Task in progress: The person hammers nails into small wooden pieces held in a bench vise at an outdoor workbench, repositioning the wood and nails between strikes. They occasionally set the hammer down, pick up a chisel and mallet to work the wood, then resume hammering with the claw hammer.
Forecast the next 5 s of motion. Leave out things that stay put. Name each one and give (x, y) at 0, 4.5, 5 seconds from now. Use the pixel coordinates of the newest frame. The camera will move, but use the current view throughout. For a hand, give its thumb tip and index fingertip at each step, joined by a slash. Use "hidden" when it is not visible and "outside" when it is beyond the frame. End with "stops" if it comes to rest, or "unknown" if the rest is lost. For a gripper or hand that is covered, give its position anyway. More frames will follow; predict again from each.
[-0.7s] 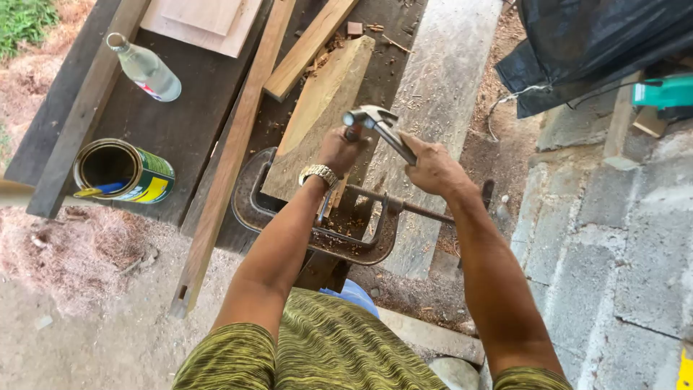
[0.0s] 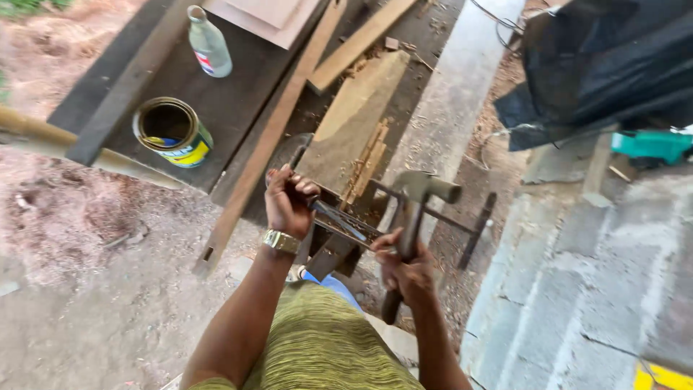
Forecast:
chisel with dark red handle: (328, 212) (353, 86) (353, 86)
left hand: (289, 166)/(285, 177) (374, 42)/(364, 23) outside

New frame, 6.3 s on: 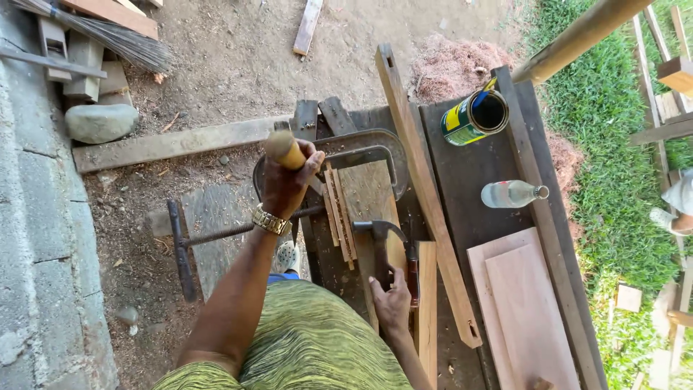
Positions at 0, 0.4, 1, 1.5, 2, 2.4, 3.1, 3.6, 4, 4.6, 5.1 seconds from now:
chisel with light wooden handle: (296, 163) (308, 164) (309, 171) (310, 173) (310, 173) (309, 173) (310, 172) (308, 171) (307, 167) (308, 162) (310, 161)
left hand: (323, 158)/(310, 144) (337, 161)/(329, 155) (336, 170)/(329, 174) (336, 170)/(330, 176) (336, 171)/(330, 174) (335, 171)/(330, 175) (336, 169)/(330, 173) (333, 167)/(328, 171) (332, 165)/(327, 169) stops

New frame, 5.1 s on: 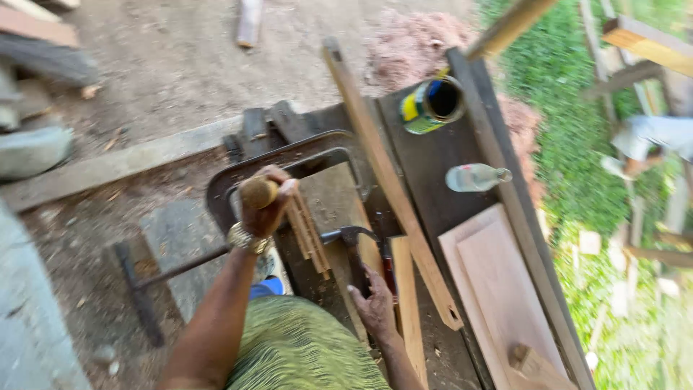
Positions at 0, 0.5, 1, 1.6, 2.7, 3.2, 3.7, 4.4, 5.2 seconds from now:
claw hammer: (356, 263) (360, 262) (360, 266) (371, 234) (329, 222) (337, 214) (353, 219) (335, 211) (393, 238)
chisel with light wooden handle: (266, 192) (264, 186) (269, 182) (276, 186) hidden hidden hidden hidden (252, 171)
left hand: (292, 185)/(288, 187) (284, 174)/(273, 181) (286, 172)/(277, 176) (303, 178)/(297, 183) (312, 178)/(307, 185) (316, 179)/(306, 166) (310, 177)/(304, 162) (307, 182)/(306, 172) (279, 166)/(276, 169)
right hand: (350, 287)/(366, 264) (354, 289)/(369, 260) (364, 309)/(375, 291) (383, 288)/(398, 258) (367, 269)/(366, 222) (367, 258)/(373, 217) (374, 258)/(386, 222) (366, 256)/(370, 214) (379, 287)/(398, 269)

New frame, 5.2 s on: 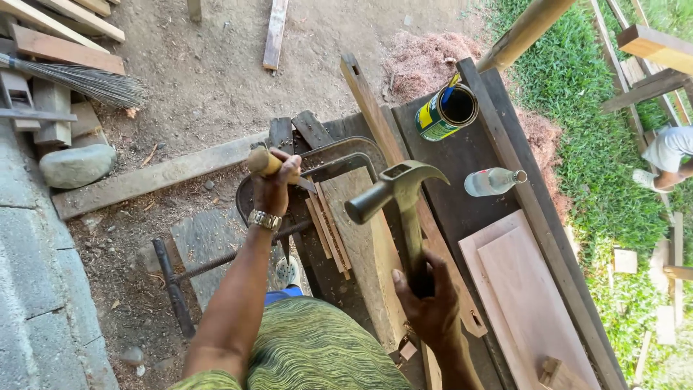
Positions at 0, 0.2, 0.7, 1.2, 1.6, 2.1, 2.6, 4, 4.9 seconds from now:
claw hammer: (410, 225) (421, 231) (416, 235) (403, 229) (385, 229) (363, 227) (350, 211) (372, 218) (390, 287)
chisel with light wooden handle: (275, 168) (285, 170) (280, 172) (283, 180) (296, 190) hidden hidden hidden (315, 189)
left hand: (300, 162)/(298, 166) (306, 164)/(300, 168) (303, 165)/(297, 169) (310, 173)/(303, 177) (309, 183)/(312, 185) (308, 186)/(317, 176) (324, 191)/(320, 180) (332, 184)/(324, 179) (336, 191)/(330, 178)
right hand: (398, 273)/(416, 255) (409, 277)/(429, 251) (409, 279)/(432, 251) (402, 280)/(426, 244) (395, 275)/(414, 233) (387, 268)/(401, 222) (376, 250)/(380, 203) (383, 251)/(395, 213) (384, 317)/(402, 319)

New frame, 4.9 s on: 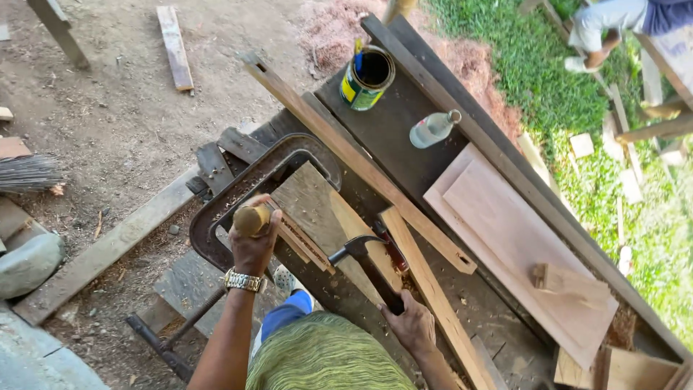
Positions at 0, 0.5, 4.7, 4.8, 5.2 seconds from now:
claw hammer: (375, 275) (375, 269) (327, 221) stops
chisel with light wooden handle: (256, 218) (210, 127) stops
left hand: (278, 211)/(268, 201) (306, 270)/(300, 253) unknown
right hand: (378, 306)/(396, 300) (376, 300)/(386, 276) (412, 322)/(421, 315) (415, 297)/(431, 283) (364, 254)/(380, 233)

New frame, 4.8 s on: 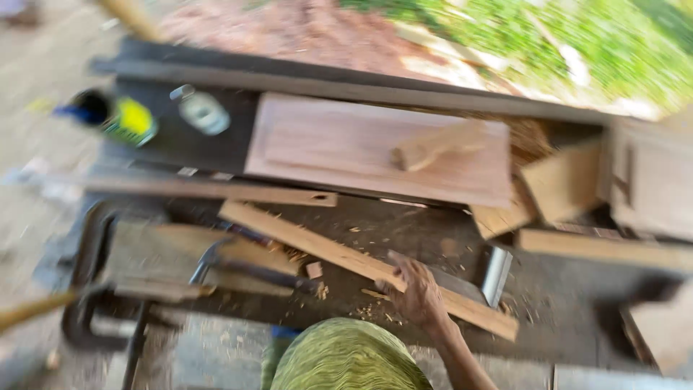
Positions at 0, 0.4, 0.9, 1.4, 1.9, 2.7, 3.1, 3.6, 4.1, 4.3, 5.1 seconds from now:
claw hammer: (254, 270) (254, 270) (264, 257) (274, 258) (273, 256) (260, 260) (259, 260) (255, 261) stops
chisel with light wooden handle: (45, 304) (45, 304) (45, 304) (35, 305) (31, 314) (41, 313) stops
right hand: (379, 285)/(393, 257) (306, 279)/(314, 246) (302, 284)/(309, 261) (317, 280)/(324, 258) (319, 276)/(322, 259) (300, 283)/(307, 261) (300, 282)/(303, 251) (296, 283)/(297, 252) stops

